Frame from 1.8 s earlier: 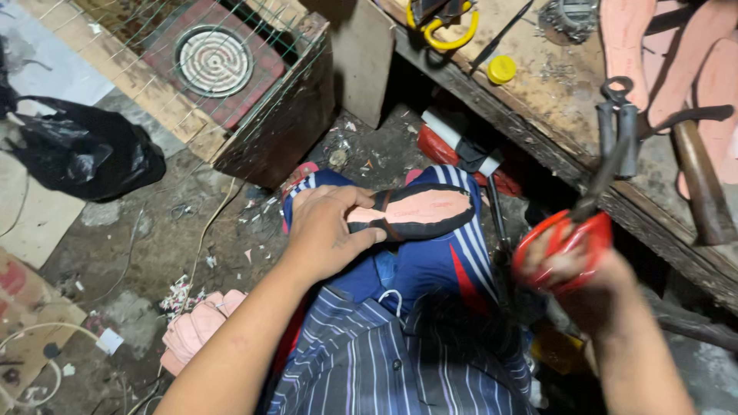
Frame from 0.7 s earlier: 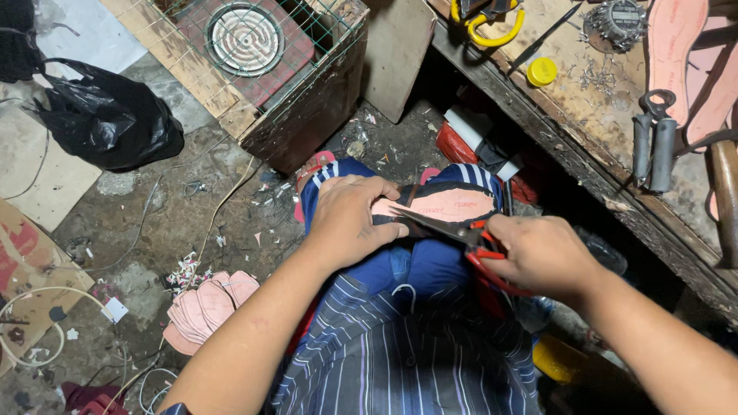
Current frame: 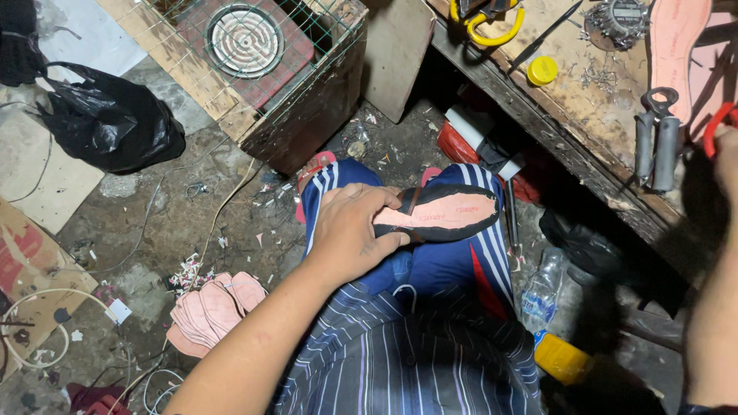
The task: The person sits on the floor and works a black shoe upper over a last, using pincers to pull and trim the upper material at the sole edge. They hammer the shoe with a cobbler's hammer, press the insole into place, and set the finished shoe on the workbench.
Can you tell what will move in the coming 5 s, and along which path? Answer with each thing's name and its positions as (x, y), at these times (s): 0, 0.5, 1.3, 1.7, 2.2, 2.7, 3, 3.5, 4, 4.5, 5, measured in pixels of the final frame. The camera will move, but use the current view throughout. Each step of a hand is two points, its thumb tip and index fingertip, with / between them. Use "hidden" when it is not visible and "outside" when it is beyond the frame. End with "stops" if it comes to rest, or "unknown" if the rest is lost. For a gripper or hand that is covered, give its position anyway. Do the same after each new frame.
black shoe on a wooden last: (429, 214) (423, 215) (432, 216) (440, 215) (426, 204) (427, 207) (425, 200) (425, 202) (427, 205) (425, 194) (418, 225)
cobbler's hammer with wooden handle: (737, 195) (737, 195) (737, 195) (737, 192) outside (590, 210) (478, 240) (562, 244) (488, 222) (699, 149) (696, 170)
left hand: (402, 241)/(394, 207) (403, 240)/(388, 229) (394, 228)/(388, 219) (404, 235)/(403, 199) (395, 241)/(387, 184) (397, 240)/(391, 188) (397, 242)/(391, 186) (399, 240)/(393, 187) (400, 239)/(393, 188) (411, 209)/(434, 180) (394, 232)/(437, 224)
right hand: (676, 133)/(703, 126) (421, 243)/(424, 232) (477, 200)/(487, 192) (707, 177)/outside (709, 186)/outside unknown

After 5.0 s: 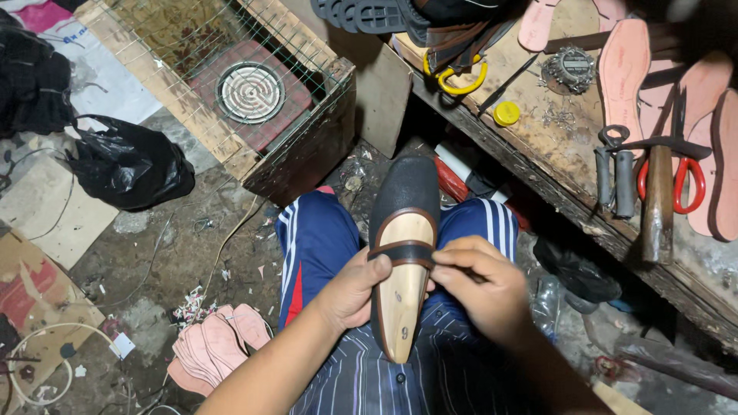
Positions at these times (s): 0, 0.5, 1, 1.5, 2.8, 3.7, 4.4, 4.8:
black shoe on a wooden last: (404, 254) (392, 235) (409, 235) (397, 252) hidden hidden hidden hidden
cobbler's hammer with wooden handle: (658, 194) (658, 194) (658, 194) (658, 194) (658, 194) (658, 194) (649, 171) (722, 174)
bare wooden shoe last: hidden hidden hidden hidden hidden (483, 253) (409, 237) (409, 239)
left hand: (378, 260)/(422, 253) (377, 234)/(406, 220) (335, 206)/(343, 195) (313, 208)/(346, 206) (316, 195)/(320, 192) (435, 286)/(431, 230) (364, 262)/(363, 219) (363, 265)/(362, 221)
right hand: (449, 272)/(447, 258) (418, 319)/(431, 247) (496, 259)/(464, 240) (463, 296)/(440, 266) outside (457, 272)/(472, 238) (631, 195)/(660, 179) (690, 194)/(717, 187)

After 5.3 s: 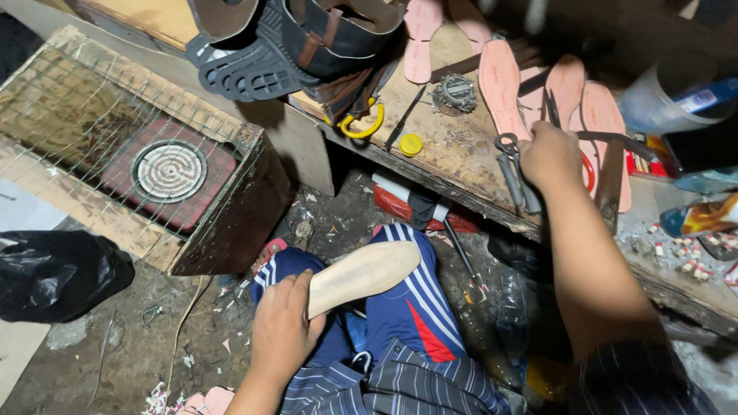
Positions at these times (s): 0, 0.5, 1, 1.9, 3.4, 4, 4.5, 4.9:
bare wooden shoe last: (361, 274) (351, 271) (337, 290) (353, 283) (349, 295) (348, 281) stops
pink insole: (503, 90) (504, 83) (340, 269) (358, 273) (347, 276) (353, 268) stops
left hand: (322, 315)/(309, 270) (323, 309)/(304, 273) (323, 312)/(310, 268) (318, 315)/(300, 267) (285, 304)/(283, 284) (310, 302)/(301, 267) (317, 316)/(302, 271) (318, 315)/(302, 274)
right hand: (520, 140)/(530, 128) (570, 138)/(579, 125) (334, 282)/(331, 256) (337, 304)/(309, 284) (416, 257)/(416, 248) (339, 294)/(325, 257) (342, 299)/(324, 265) (338, 300)/(321, 266)

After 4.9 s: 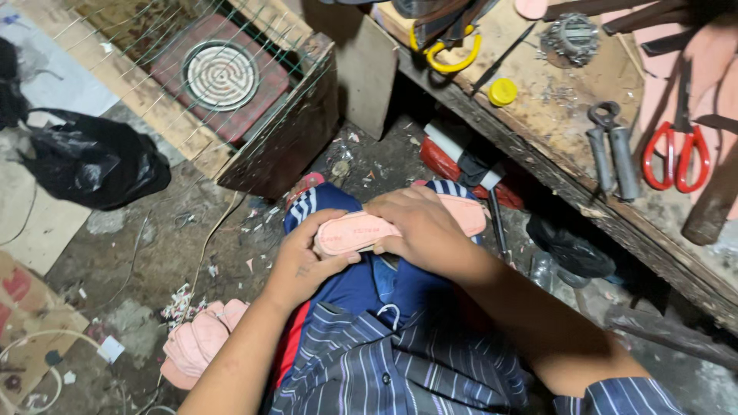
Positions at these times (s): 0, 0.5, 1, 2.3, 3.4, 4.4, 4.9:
cobbler's hammer with wooden handle: (715, 196) (715, 196) (715, 196) hidden hidden hidden (737, 195)
bare wooden shoe last: (392, 236) (396, 242) (404, 239) (409, 232) (408, 232) (408, 230) (403, 239)
pink insole: (398, 225) (400, 225) (405, 222) (413, 220) (411, 221) (413, 218) (405, 220)
left hand: (354, 260)/(345, 216) (351, 262)/(343, 218) (358, 258)/(349, 214) (368, 254)/(357, 210) (365, 250)/(358, 213) (362, 251)/(355, 210) (355, 252)/(349, 208)
right hand: (380, 250)/(368, 212) (556, 125)/(564, 121) (578, 103)/(585, 101) (355, 231)/(354, 225) (349, 246)/(347, 238) (363, 236)/(360, 209) (683, 197)/(722, 196)

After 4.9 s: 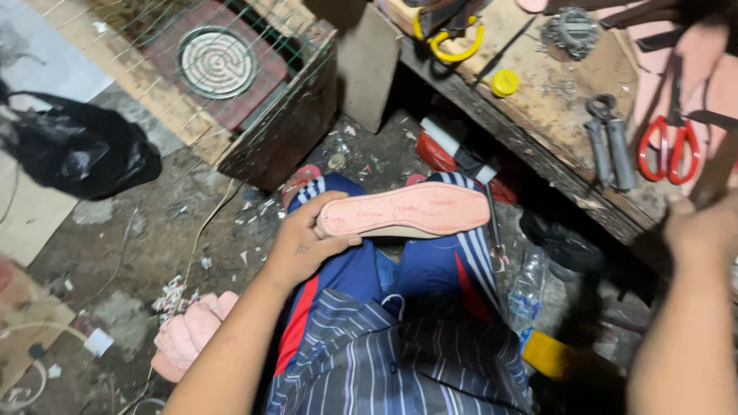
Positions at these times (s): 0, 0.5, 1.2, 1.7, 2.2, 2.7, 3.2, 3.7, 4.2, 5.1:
cobbler's hammer with wooden handle: (721, 190) (469, 197) (391, 235) (618, 176) (400, 235) (416, 213) (686, 184) (687, 196) stops
bare wooden shoe last: (401, 231) (401, 226) (411, 220) (403, 226) (408, 221) (397, 224) (420, 222) (433, 257) (426, 271) (381, 227)
pink insole: (404, 211) (404, 207) (412, 206) (404, 206) (410, 207) (402, 206) (415, 203) (434, 171) (438, 191) (382, 214)
left hand: (353, 243)/(348, 199) (361, 238)/(357, 196) (358, 236)/(356, 196) (356, 240)/(349, 202) (356, 237)/(354, 198) (360, 235)/(356, 196) (421, 245)/(436, 170) (388, 187)/(462, 203) (388, 203)/(462, 210) (419, 255)/(425, 194)
right hand: (669, 192)/(706, 192) (478, 242)/(479, 218) (403, 269)/(407, 260) (585, 209)/(602, 200) (404, 268)/(406, 227) (429, 252)/(430, 221) (659, 215)/(699, 201) (484, 211)/(495, 167) (470, 234)/(460, 185) (452, 248)/(449, 214)

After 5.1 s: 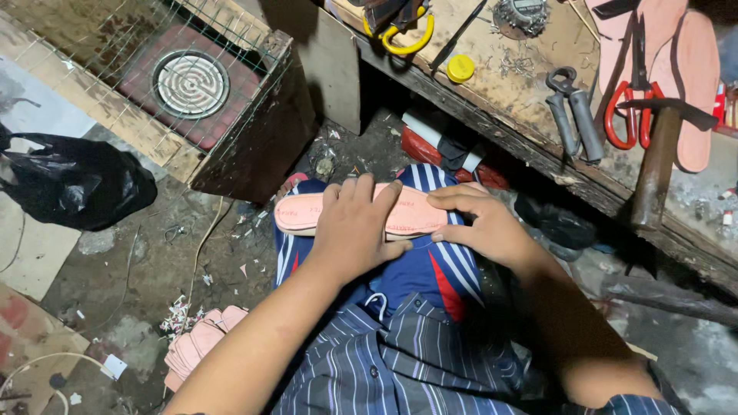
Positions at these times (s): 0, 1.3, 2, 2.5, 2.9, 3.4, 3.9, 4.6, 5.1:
grey-handled pincers: (572, 113) (567, 105) (589, 107) (615, 125) stops
left hand: (402, 249)/(401, 187) (413, 254)/(419, 216) stops
right hand: (437, 238)/(431, 204) (575, 118)/(587, 97) (564, 104)/(561, 93) (537, 90)/(532, 75) (555, 95)/(540, 92) (545, 89)/(545, 64) (546, 95)/(541, 84) (541, 94)/(536, 78) (531, 99)/(525, 85)

